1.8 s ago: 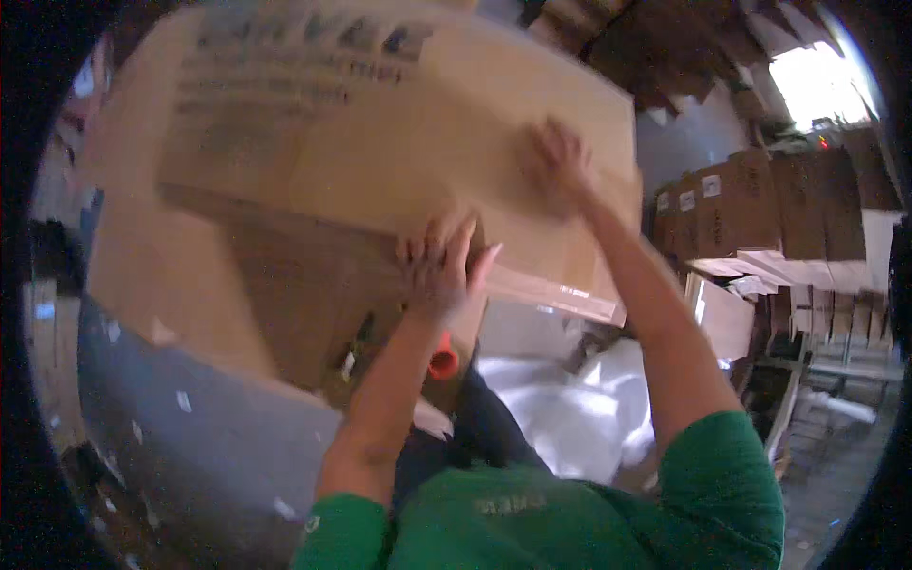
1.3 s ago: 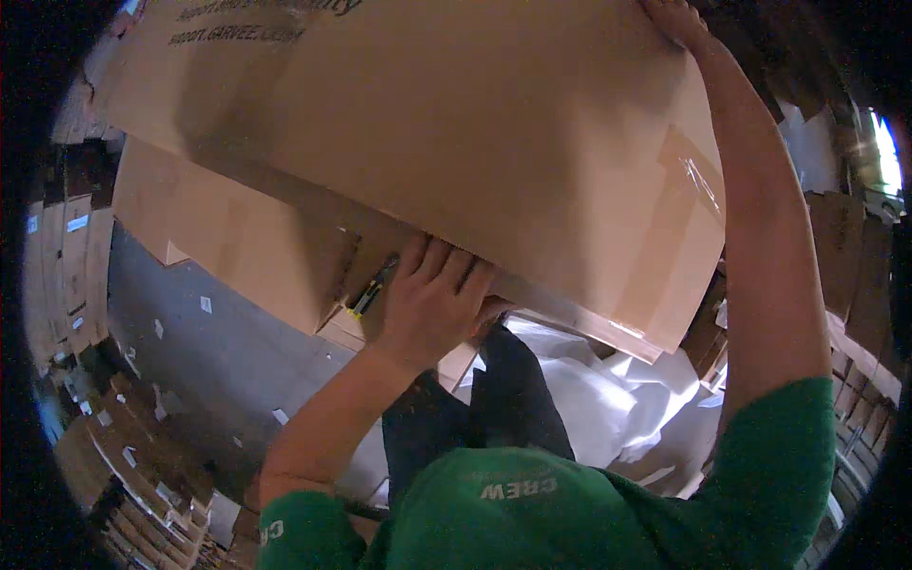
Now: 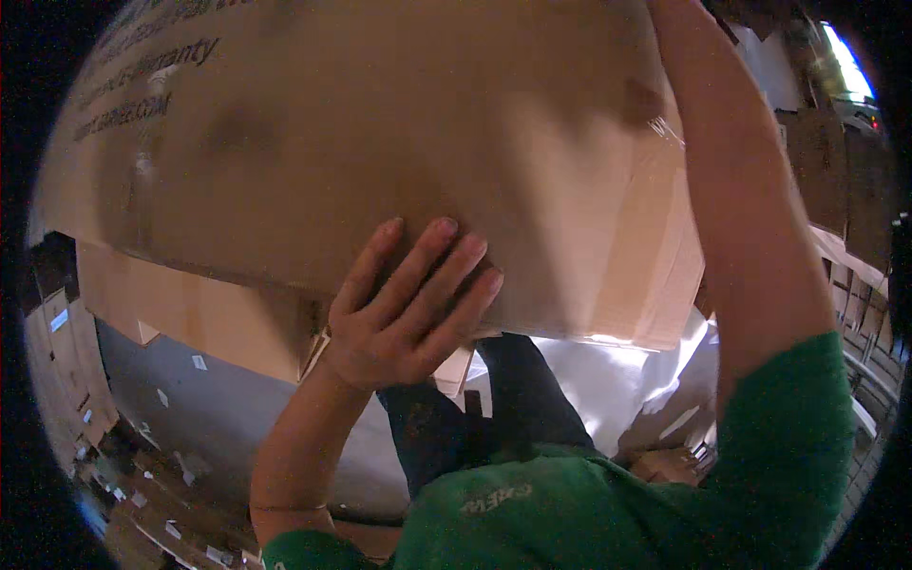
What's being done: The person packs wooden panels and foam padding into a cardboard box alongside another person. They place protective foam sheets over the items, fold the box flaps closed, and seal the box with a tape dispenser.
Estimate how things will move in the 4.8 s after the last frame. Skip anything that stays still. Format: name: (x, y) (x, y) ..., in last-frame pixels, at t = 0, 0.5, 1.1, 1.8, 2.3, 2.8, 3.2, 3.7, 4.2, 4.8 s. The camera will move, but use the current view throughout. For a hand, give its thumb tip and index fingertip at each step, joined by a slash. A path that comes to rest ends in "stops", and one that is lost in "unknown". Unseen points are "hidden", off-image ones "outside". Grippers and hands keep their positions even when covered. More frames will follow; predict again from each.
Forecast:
large GARVEE cardboard box: (370, 150) (323, 157) (274, 214) (438, 126) (311, 113) (334, 90) (357, 108) (325, 54) (308, 65) (308, 65)
orange and blue tape dispenser with clear tape roll: hidden (390, 371) (390, 371) (400, 357) (560, 480) (475, 511) (578, 532) (584, 531) outside outside
left hand: (464, 301)/(478, 276) (460, 312)/(474, 274) (517, 319)/(570, 289) (493, 285)/(555, 269) (482, 275)/(532, 249) (494, 290)/(533, 263) (481, 268)/(526, 242) (500, 274)/(543, 222) outside/(587, 561) outside
right hand: outside outside (451, 426)/(456, 417) (401, 355)/(425, 336) (556, 461)/(602, 416) (482, 442)/(506, 423) (615, 496)/(591, 465) (624, 499)/(604, 488) (609, 546)/(584, 515) outside/(512, 561)

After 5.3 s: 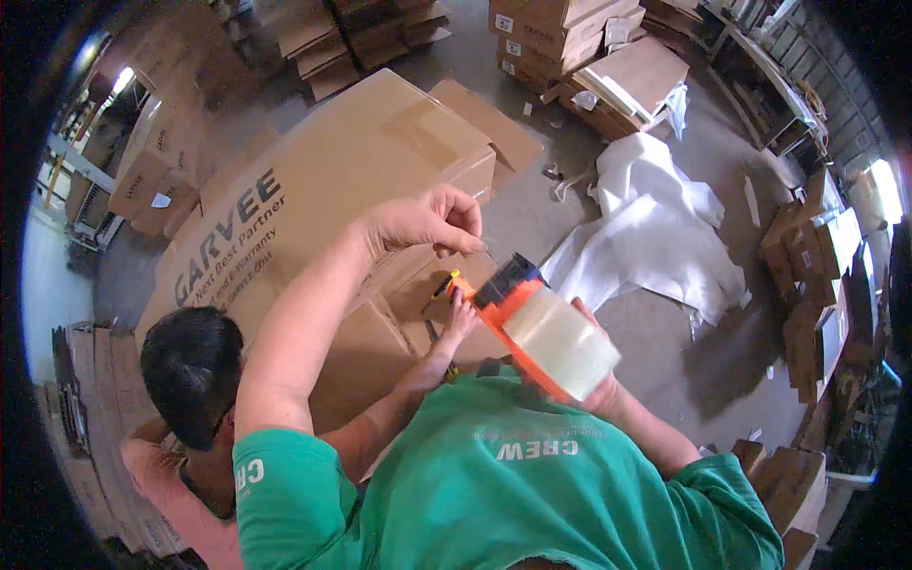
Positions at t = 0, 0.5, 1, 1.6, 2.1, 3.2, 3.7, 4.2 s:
large GARVEE cardboard box: (306, 221) (306, 221) (325, 205) (317, 210) (315, 202) (263, 276) (255, 281) (252, 276)
orange and blue tape dispenser with clear tape roll: (547, 329) (605, 314) (569, 268) (492, 213) (488, 246) (305, 245) (382, 323) (388, 332)
left hand: (478, 253)/(470, 247) (450, 239)/(443, 236) (432, 208)/(419, 189) (434, 205)/(422, 191) (435, 190)/(440, 151) (324, 283)/(309, 266) (325, 288)/(313, 274) (350, 275)/(329, 233)
right hand: (580, 301)/(526, 312) (612, 318)/(578, 311) (602, 246)/(568, 249) (487, 223)/(491, 193) (460, 247)/(461, 222) (286, 242)/(286, 227) (372, 331)/(379, 301) (374, 331)/(374, 313)

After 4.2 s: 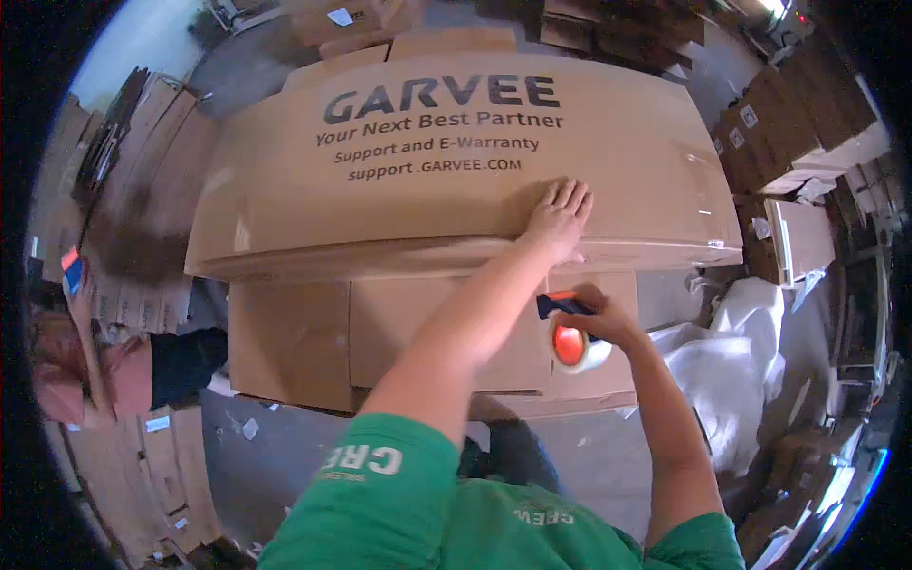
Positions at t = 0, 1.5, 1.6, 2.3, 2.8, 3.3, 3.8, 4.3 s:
large GARVEE cardboard box: (463, 164) (376, 172) (376, 172) (345, 178) (364, 157) (413, 168) stops
orange and blue tape dispenser with clear tape roll: (574, 332) (441, 366) (440, 374) (246, 246) (284, 298) (338, 339) (270, 348) (259, 297)
left hand: (572, 249)/(586, 197) (408, 257)/(404, 205) (378, 259)/(374, 212) (262, 268)/(257, 244) (261, 263)/(263, 238) (291, 258)/(281, 239) (240, 298)/(272, 304) (207, 283)/(215, 281)
right hand: (565, 323)/(568, 302) (430, 352)/(445, 339) (431, 361)/(445, 350) (223, 225)/(250, 211) (267, 274)/(283, 270) (340, 339)/(341, 317) (299, 387)/(263, 335) (289, 326)/(243, 298)

